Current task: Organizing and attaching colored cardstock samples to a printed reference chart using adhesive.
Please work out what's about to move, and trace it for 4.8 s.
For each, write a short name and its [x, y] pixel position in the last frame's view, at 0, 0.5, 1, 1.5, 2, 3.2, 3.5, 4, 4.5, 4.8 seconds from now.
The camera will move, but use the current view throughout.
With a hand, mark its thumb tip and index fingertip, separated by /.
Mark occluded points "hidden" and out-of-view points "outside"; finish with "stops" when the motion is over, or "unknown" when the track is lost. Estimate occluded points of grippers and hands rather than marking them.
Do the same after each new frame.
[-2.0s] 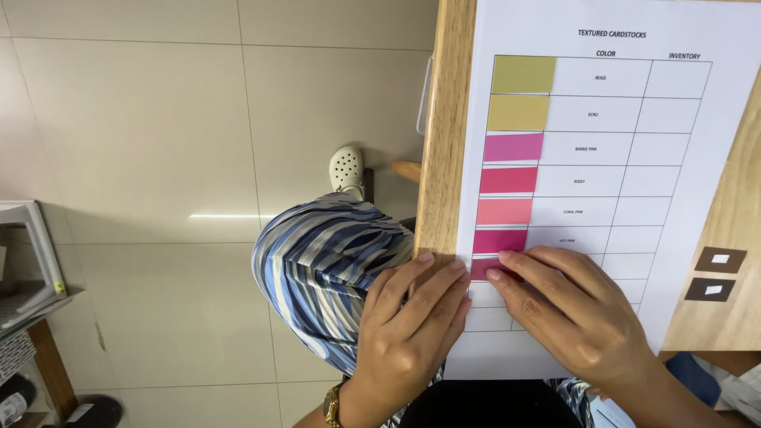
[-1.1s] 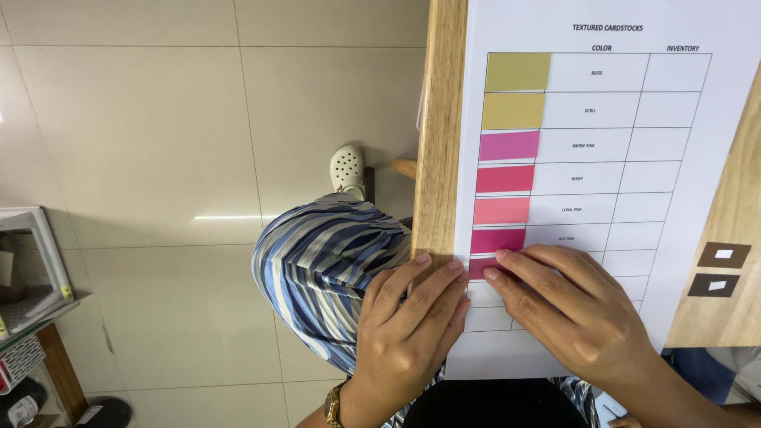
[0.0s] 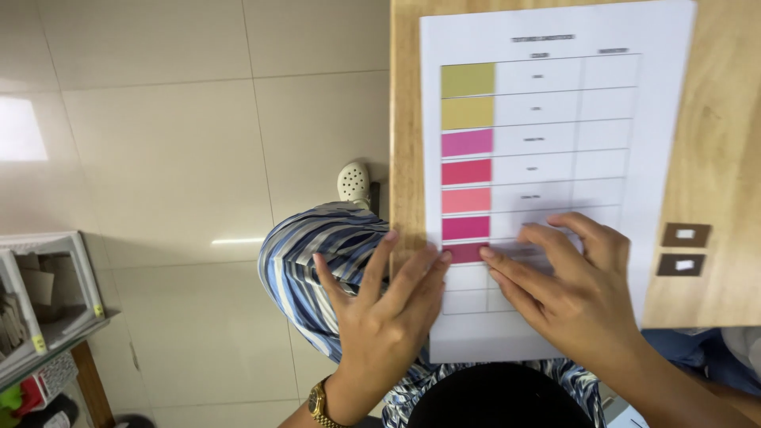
brown cardstock swatch: [686, 235] [707, 226] [711, 277] [712, 311] [716, 379] [702, 363] [704, 361] [709, 357] [700, 352] [685, 366]
left hand: [440, 272]/[449, 254] [431, 286]/[434, 259] [512, 228]/[465, 152] [534, 215]/[528, 139] outside [726, 408]/[730, 387] [727, 404]/[734, 379] [727, 404]/[734, 373] [702, 389]/[718, 366] [692, 397]/[690, 376]
right hand: [498, 261]/[484, 253] [723, 265]/[723, 237] [688, 321]/[724, 294] [729, 329]/[724, 331] [689, 385]/[721, 384] [718, 370]/[704, 357] [726, 365]/[709, 354] [715, 368]/[713, 362] [717, 356]/[712, 363] outside

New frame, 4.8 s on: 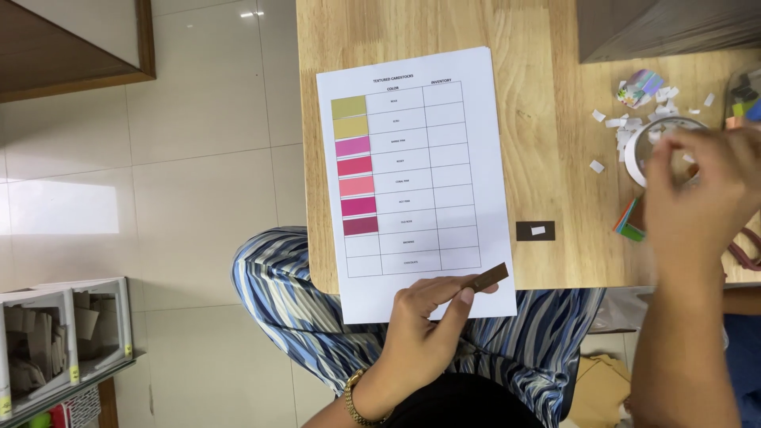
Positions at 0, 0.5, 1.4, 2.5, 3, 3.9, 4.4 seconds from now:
brown cardstock swatch: [486, 278] [511, 299] [485, 307] [420, 261] [350, 242] stops
left hand: [470, 287]/[494, 288] [493, 298]/[507, 328] [469, 311]/[480, 320] [339, 271]/[341, 256] [341, 263]/[336, 248] stops
right hand: [672, 140]/[663, 142] [524, 321]/[525, 276] [492, 328]/[499, 286] [421, 278]/[423, 259] [356, 254]/[351, 247] stops

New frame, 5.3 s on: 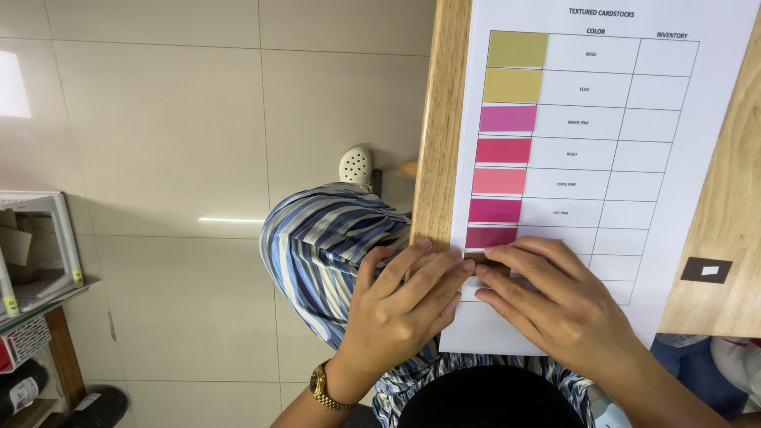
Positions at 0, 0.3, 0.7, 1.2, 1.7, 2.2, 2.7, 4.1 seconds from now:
dark chocolate cardstock swatch: [706, 270] [706, 270] [706, 270] [682, 325] outside outside outside [749, 383]
left hand: [458, 282]/[467, 263] [455, 279]/[466, 263] [458, 285]/[466, 264] [531, 328]/[549, 308] outside outside outside [744, 399]/[718, 412]
right hand: [477, 288]/[476, 263] [494, 278]/[489, 265] [569, 284]/[570, 259] [694, 334]/[688, 332] outside/[754, 407] outside outside outside

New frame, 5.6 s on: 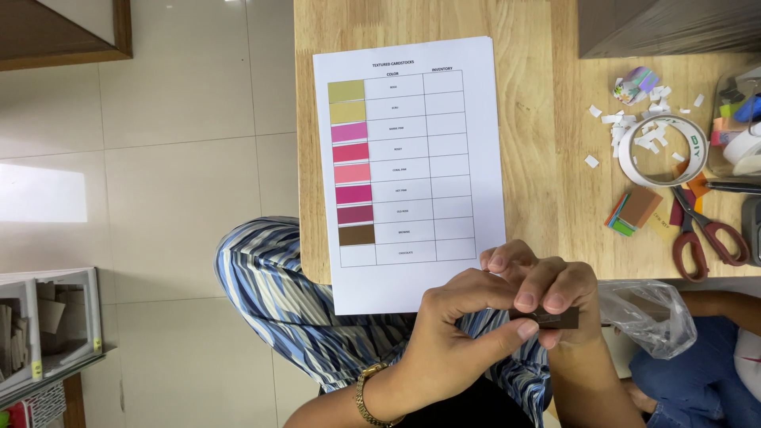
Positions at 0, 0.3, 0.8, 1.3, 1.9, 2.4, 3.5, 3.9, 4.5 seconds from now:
dark chocolate cardstock swatch: [547, 317] [540, 316] [587, 306] [390, 257] [493, 280] [540, 298] [533, 299] [526, 308] [352, 247]
left hand: [533, 323]/[536, 313] [524, 314]/[526, 310] [521, 338]/[524, 334] [337, 275]/[334, 260] [342, 271]/[338, 251] [337, 266]/[338, 248] [336, 266]/[338, 249] [334, 268]/[336, 250] [331, 258]/[331, 254]
right hand: [550, 341]/[553, 310] [541, 341]/[540, 306] [591, 330]/[591, 293] [401, 270]/[390, 261] [500, 299]/[497, 245] [541, 312]/[557, 274] [530, 312]/[559, 280] [529, 324]/[548, 292] [361, 255]/[354, 246]

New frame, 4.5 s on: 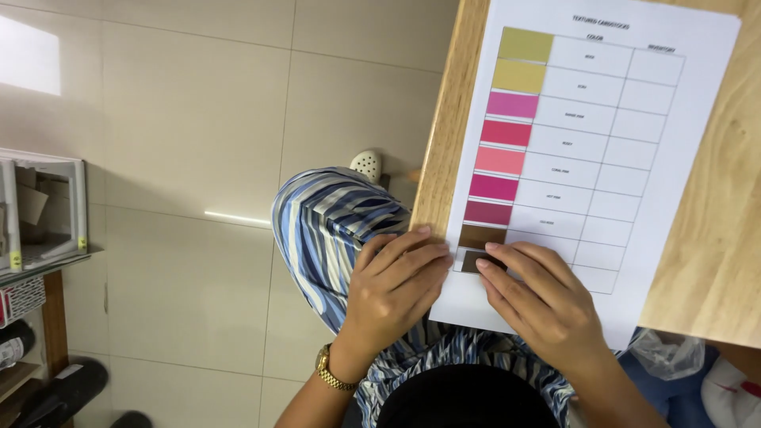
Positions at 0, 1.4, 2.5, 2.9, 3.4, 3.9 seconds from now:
dark chocolate cardstock swatch: [480, 262] [477, 257] [479, 259] [479, 257] [486, 263] [487, 278]
left hand: [446, 266]/[450, 263] [455, 263]/[455, 267] [456, 264]/[459, 267] [460, 263]/[461, 263] [460, 282]/[466, 263] [482, 249]/[492, 186]
right hand: [483, 270]/[484, 261] [485, 271]/[484, 266] [486, 274]/[485, 267] [487, 275]/[485, 267] [494, 286]/[487, 267] [540, 201]/[550, 129]

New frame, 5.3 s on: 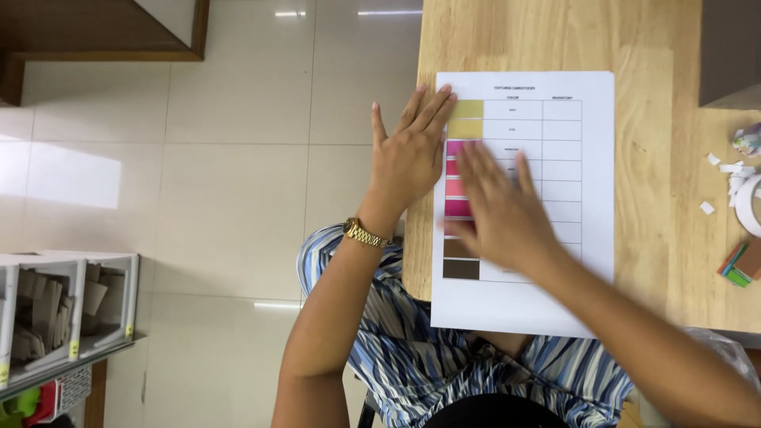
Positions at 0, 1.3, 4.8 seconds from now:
printed chart with color swatches: [523, 202] [493, 204] hidden
left hand: [438, 133]/[454, 97] [414, 202]/[410, 195] [430, 230]/[401, 234]
right hand: [438, 223]/[455, 154] [560, 296]/[548, 272] unknown

